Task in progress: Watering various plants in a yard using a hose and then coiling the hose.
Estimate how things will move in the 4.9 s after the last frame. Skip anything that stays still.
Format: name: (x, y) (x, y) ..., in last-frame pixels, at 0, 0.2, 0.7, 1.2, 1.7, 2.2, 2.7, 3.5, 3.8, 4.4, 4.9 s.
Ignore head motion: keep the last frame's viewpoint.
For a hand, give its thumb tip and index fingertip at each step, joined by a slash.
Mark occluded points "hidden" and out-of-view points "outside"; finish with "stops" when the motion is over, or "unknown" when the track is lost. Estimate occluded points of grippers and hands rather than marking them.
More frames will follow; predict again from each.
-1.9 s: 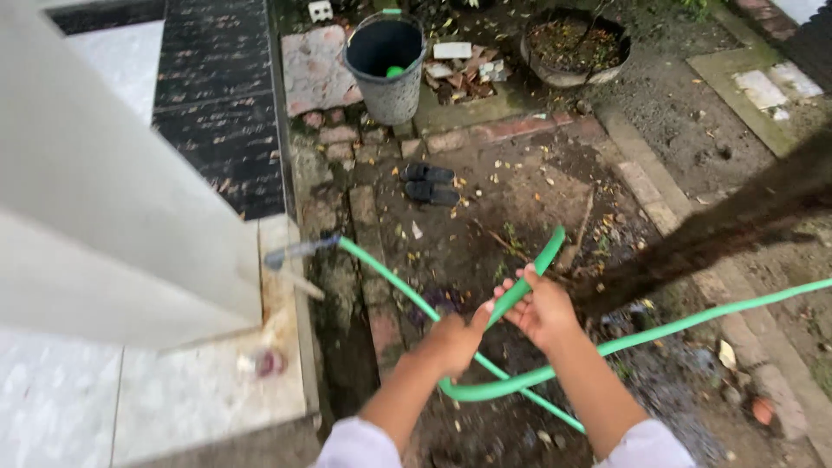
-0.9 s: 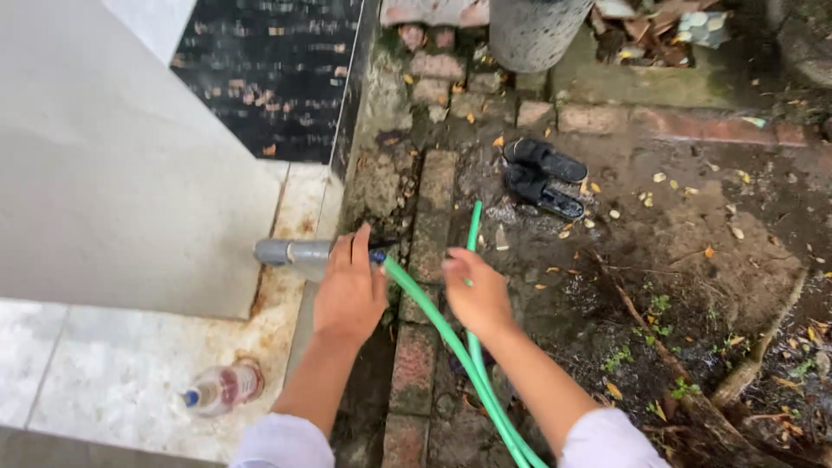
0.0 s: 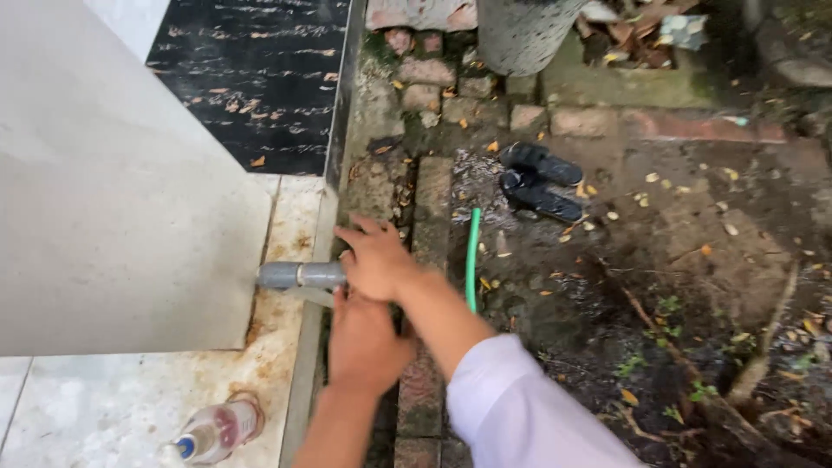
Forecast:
left hand: (412, 327)/(378, 275) (406, 350)/(392, 285) (769, 389)/(812, 179) unknown
right hand: (348, 257)/(338, 229) (350, 289)/(353, 239) outside unknown

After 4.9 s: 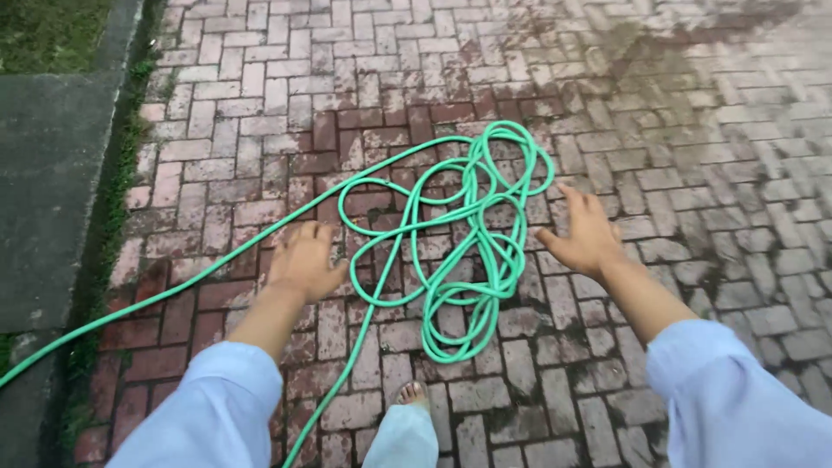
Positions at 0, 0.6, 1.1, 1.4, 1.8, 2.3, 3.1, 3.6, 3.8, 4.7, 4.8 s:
green garden hose: (468, 234) (468, 234) (470, 252) (470, 253) (470, 255) (475, 261) (381, 320) outside outside hidden hidden
left hand: (342, 268)/(326, 231) (394, 306)/(377, 287) (384, 302)/(358, 302) (391, 306)/(376, 312) (397, 307)/(382, 315) (394, 310)/(386, 319) (276, 372)/(265, 366) outside unknown
right hand: (536, 235)/(561, 182) (458, 308)/(452, 275) (447, 297)/(426, 281) (447, 302)/(428, 286) (443, 303)/(437, 297) (448, 307)/(443, 297) (400, 379)/(378, 354) outside outside unknown

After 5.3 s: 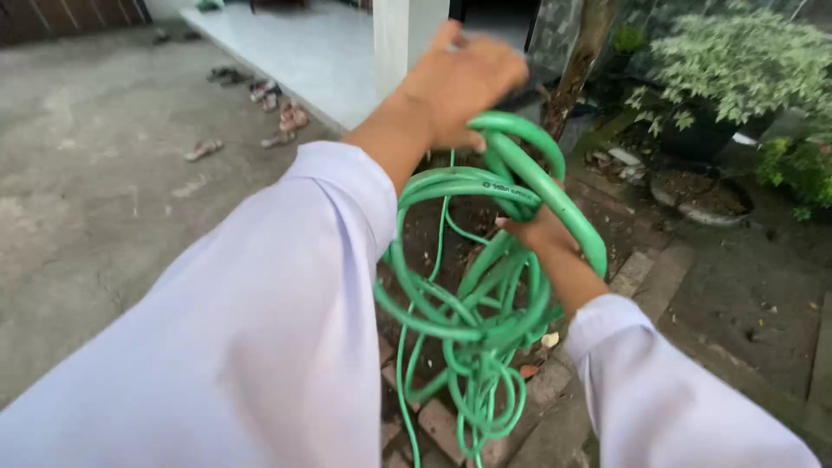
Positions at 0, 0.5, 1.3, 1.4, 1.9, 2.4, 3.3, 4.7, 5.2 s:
green garden hose: (481, 279) (451, 320) (451, 320) (451, 320) (451, 320) (451, 320) (460, 151) (459, 170) (459, 170)
left hand: (477, 131)/(512, 78) (336, 125)/(346, 69) (365, 80)/(368, 51) (363, 73)/(369, 51) (375, 31)/(382, 24) (419, 59)/(425, 53) (451, 111)/(453, 108) (448, 134)/(449, 135) (456, 129)/(463, 132)
right hand: (498, 220)/(547, 176) (498, 202)/(509, 197) (472, 109)/(491, 79) (467, 111)/(484, 84) (464, 78)/(477, 60) (462, 87)/(476, 81) (459, 121)/(461, 123) (457, 107)/(461, 108) (467, 127)/(462, 129)

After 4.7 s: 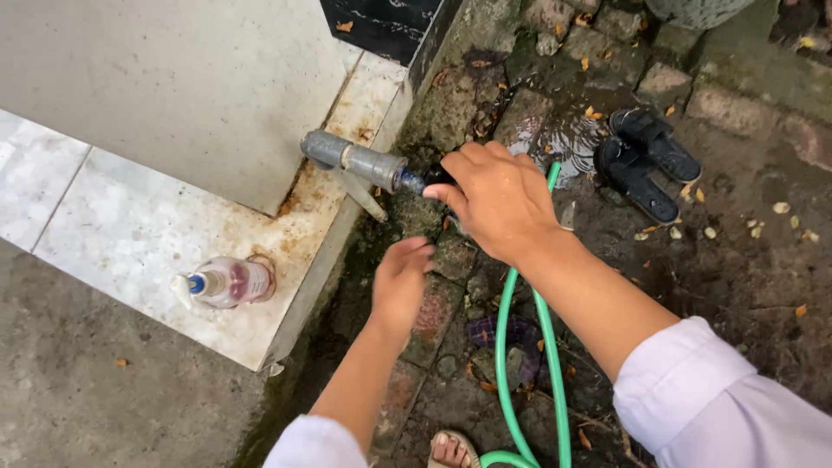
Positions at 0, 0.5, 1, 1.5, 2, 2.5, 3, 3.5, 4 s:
black tap handle: (438, 173) (438, 165) (438, 165) (455, 148) (439, 147) (418, 147) stops
left hand: (418, 256)/(417, 241) (438, 213)/(468, 214) (426, 182)/(446, 193) (456, 176)/(472, 185) (452, 192)/(465, 186) (392, 288)/(385, 291) (375, 257)/(372, 264) unknown
right hand: (430, 194)/(450, 177) (481, 198)/(458, 195) (439, 212)/(431, 209) (446, 149)/(436, 153) (432, 134)/(457, 157) (447, 154)/(434, 176) (583, 346)/(589, 328) unknown

